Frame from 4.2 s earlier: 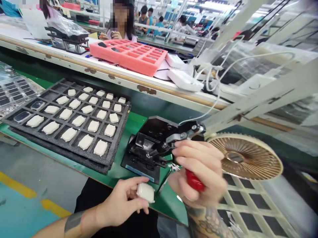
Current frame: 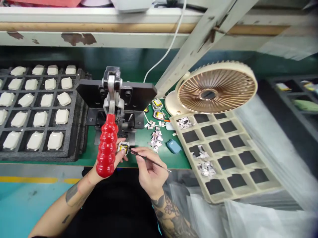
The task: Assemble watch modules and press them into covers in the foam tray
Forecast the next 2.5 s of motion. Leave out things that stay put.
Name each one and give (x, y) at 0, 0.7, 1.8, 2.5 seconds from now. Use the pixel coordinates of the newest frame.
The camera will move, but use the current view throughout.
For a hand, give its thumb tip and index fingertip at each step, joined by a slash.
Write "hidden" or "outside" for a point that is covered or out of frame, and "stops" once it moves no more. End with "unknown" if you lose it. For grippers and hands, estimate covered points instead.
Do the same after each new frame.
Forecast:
black tweezers: (149, 160) (153, 163) (201, 175) (143, 147)
right hand: (137, 156)/(137, 153) (138, 159)/(138, 156) (196, 164)/(187, 165) (175, 143)/(168, 135)

